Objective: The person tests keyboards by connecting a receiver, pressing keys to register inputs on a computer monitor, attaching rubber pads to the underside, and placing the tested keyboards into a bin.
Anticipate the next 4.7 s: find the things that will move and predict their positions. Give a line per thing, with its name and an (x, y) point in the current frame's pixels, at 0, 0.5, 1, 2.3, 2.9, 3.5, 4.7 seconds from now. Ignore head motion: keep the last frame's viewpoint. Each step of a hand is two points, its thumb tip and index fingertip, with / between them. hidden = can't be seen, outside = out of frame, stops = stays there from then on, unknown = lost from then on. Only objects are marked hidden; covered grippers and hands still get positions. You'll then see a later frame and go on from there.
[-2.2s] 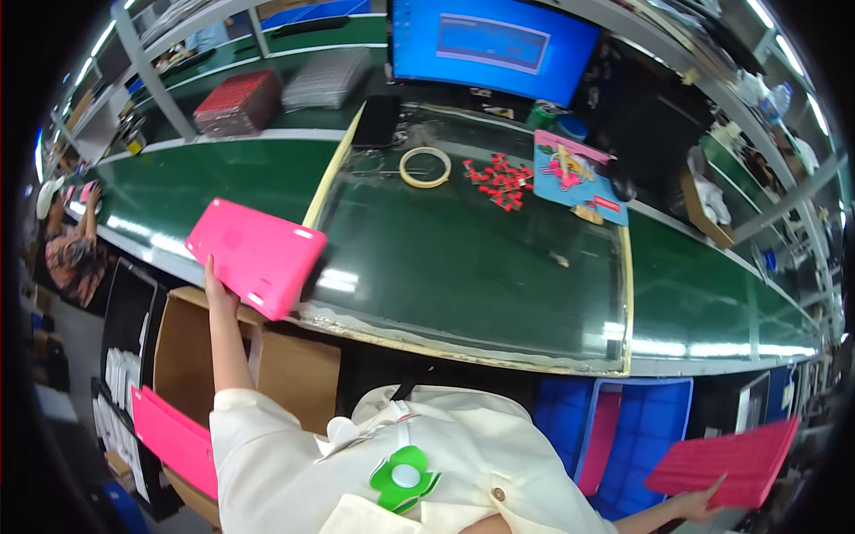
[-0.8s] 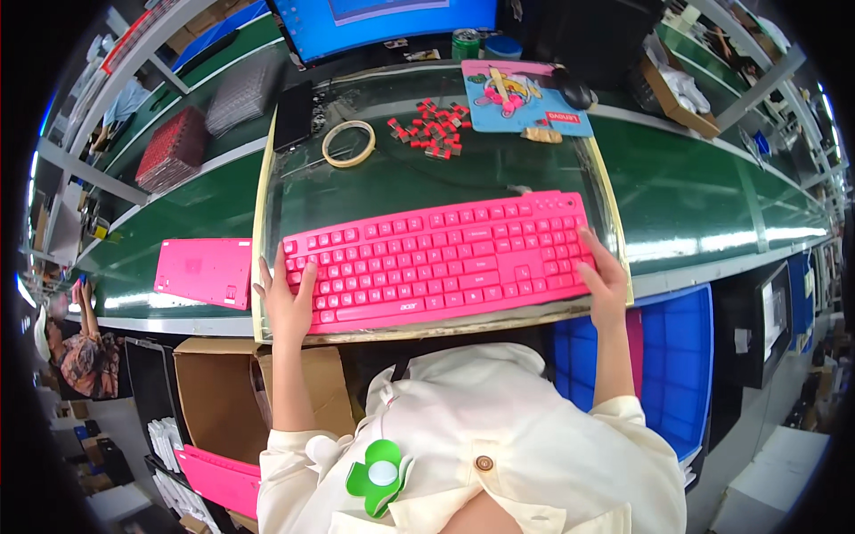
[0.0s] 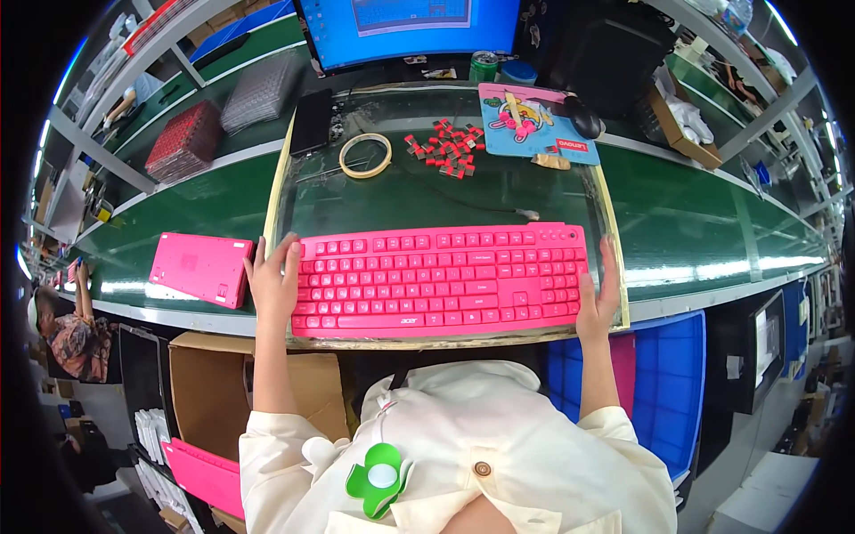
pink keyboard: (438, 280) (447, 325) (458, 305) (442, 290) stops
left hand: (302, 248)/(294, 244) (349, 278)/(342, 235) (346, 268)/(335, 234) (313, 280)/(292, 260) (310, 279)/(293, 263) (307, 281)/(293, 264) (305, 288)/(291, 267)
right hand: (582, 273)/(599, 241) (600, 348)/(585, 355) (611, 321)/(597, 325) (582, 231)/(587, 239) (599, 239)/(601, 228) (577, 237)/(581, 240) (580, 237)/(584, 245)

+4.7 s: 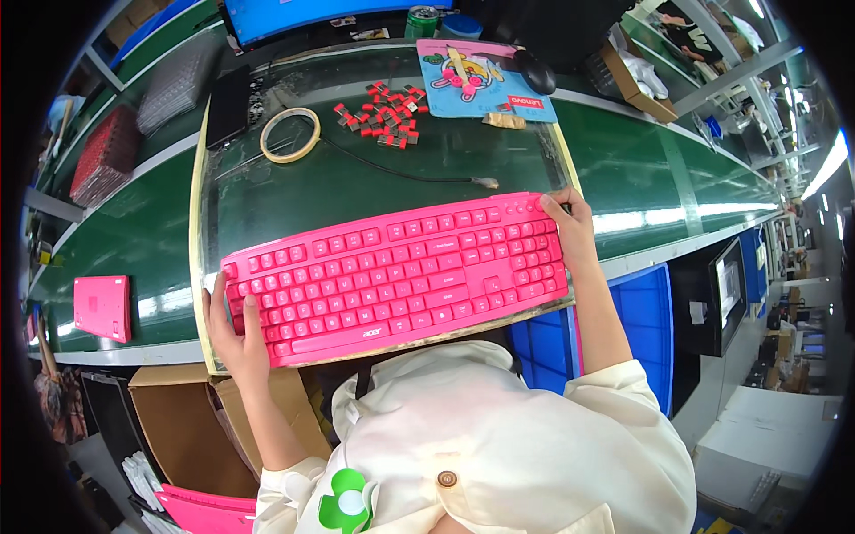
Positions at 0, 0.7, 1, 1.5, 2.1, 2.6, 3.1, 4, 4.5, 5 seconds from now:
pink keyboard: (398, 279) (384, 278) (392, 271) (394, 276) (266, 302) (243, 302) (244, 300) (384, 266) (393, 269) (404, 259)
small pink USB receiver: hidden hidden (417, 134) (562, 231) (389, 272) (330, 271) hidden hidden hidden hidden
left hand: (245, 299)/(226, 278) (253, 299)/(231, 276) (254, 292)/(236, 269) (234, 267)/(227, 258) (158, 268)/(161, 272) (162, 269)/(165, 282) (132, 264)/(140, 268) (223, 267)/(209, 256) (211, 304)/(190, 269) (241, 295)/(225, 262)
right hand: (544, 200)/(549, 208) (510, 156)/(514, 143) (420, 138)/(428, 131) (548, 234)/(551, 232) (384, 275)/(391, 262) (330, 278)/(334, 266) (326, 279)/(330, 267) (537, 225)/(538, 221) (512, 158)/(509, 156) (509, 154)/(508, 152)

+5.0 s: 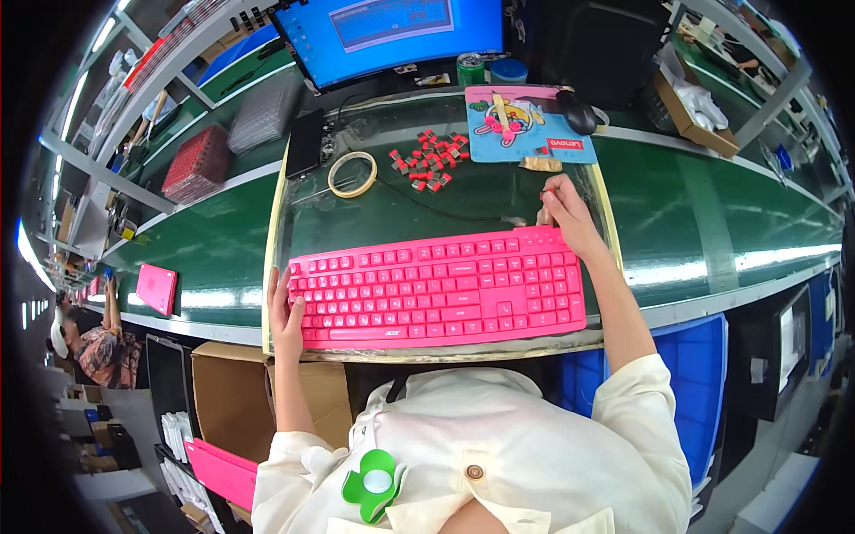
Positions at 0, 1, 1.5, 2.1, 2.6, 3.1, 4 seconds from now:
small pink USB receiver: hidden (534, 212) (521, 221) (549, 202) (546, 201) (535, 214) (527, 223)
black USB extension cable: (444, 214) (427, 208) (430, 204) (451, 208) (451, 208) (425, 201) (479, 228)
left hand: (302, 300)/(293, 272) (494, 222)/(505, 214) (499, 223)/(509, 216) (305, 270)/(296, 250) (298, 302)/(291, 280) (486, 224)/(502, 205) (468, 221)/(481, 194)
right hand: (545, 198)/(544, 196) (544, 219)/(544, 213) (533, 229)/(534, 226) (550, 207)/(548, 198) (553, 208)/(553, 199) (543, 221)/(543, 217) (539, 228)/(535, 222)

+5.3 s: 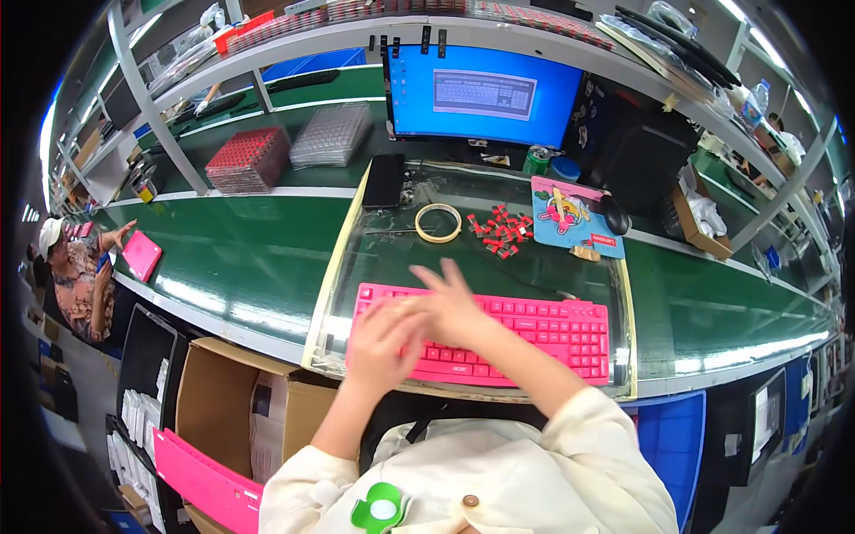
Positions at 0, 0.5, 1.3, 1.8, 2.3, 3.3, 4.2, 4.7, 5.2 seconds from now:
left hand: (417, 332)/(427, 316) (388, 353)/(390, 329) (364, 379)/(363, 346) (569, 390)/(596, 379) (346, 368)/(345, 352) (366, 353)/(355, 331) (355, 359)/(349, 349) (359, 342)/(348, 336) (405, 267)/(402, 258)
right hand: (411, 326)/(398, 309) (405, 339)/(389, 310) (379, 379)/(359, 348) (611, 357)/(613, 338) (564, 346)/(565, 325) (618, 368)/(617, 356) (611, 371)/(610, 362) (611, 372)/(610, 363) unknown

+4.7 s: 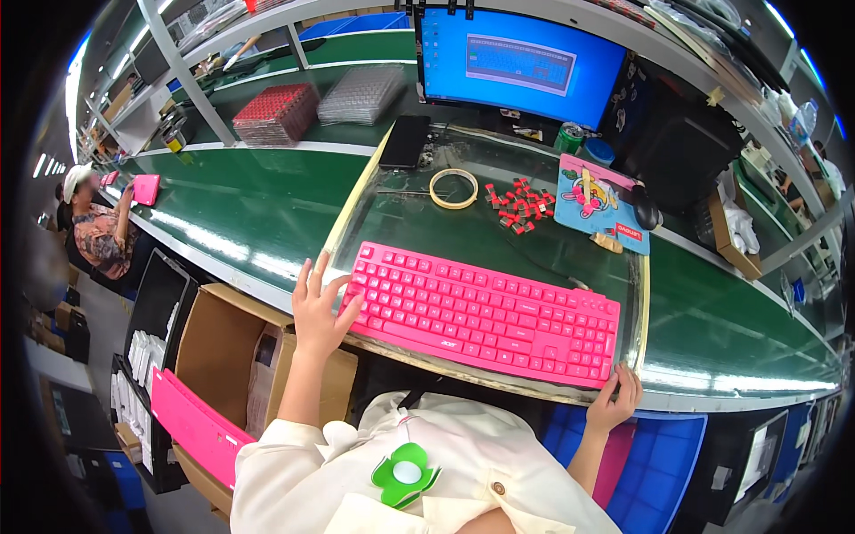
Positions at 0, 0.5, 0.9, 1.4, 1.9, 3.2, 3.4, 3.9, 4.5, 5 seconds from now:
pink keyboard: (481, 315) (481, 315) (481, 315) (481, 315) (481, 315) (471, 310) (491, 307) (484, 328) (483, 327) (494, 341)
roll of masking tape: (453, 188) (453, 188) (464, 199) (341, 275) (299, 279) (421, 215) stops
left hand: (360, 301)/(350, 293) (415, 230)/(414, 221) (458, 222)/(460, 215) (394, 295)/(393, 286) (343, 297)/(341, 291) (377, 256)/(368, 249) (369, 245)/(373, 238) (408, 294)/(379, 266) (494, 344)/(473, 296) (473, 340)/(451, 301)

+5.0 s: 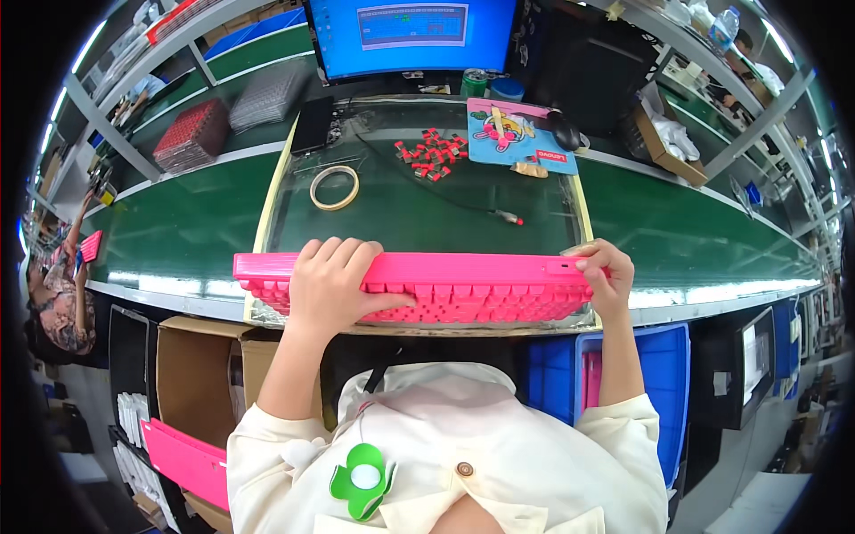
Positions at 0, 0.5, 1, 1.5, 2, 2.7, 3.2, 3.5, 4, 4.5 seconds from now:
pink keyboard: (421, 283) (414, 288) (413, 285) (423, 273) (126, 417) (198, 467) hidden hidden hidden (187, 457)
pink keyboard: (592, 380) (592, 380) (592, 380) hidden hidden hidden (555, 404) (540, 417) (528, 409) (614, 399)
left hand: (407, 292)/(372, 257) (416, 294)/(376, 263) (417, 291)/(379, 262) (420, 289)/(378, 261) (118, 423)/(134, 428) (172, 456)/(171, 461) (244, 237)/(243, 225) (263, 238)/(265, 226) (234, 262)/(239, 253) (460, 328)/(470, 321)
right hand: (571, 277)/(576, 272) (589, 272)/(583, 273) (575, 280)/(591, 282) (591, 269)/(589, 246) (564, 265)/(564, 247) (640, 299)/(642, 288) (582, 399)/(581, 398) (557, 393)/(565, 388) (552, 396)/(564, 389) (606, 416)/(626, 402)

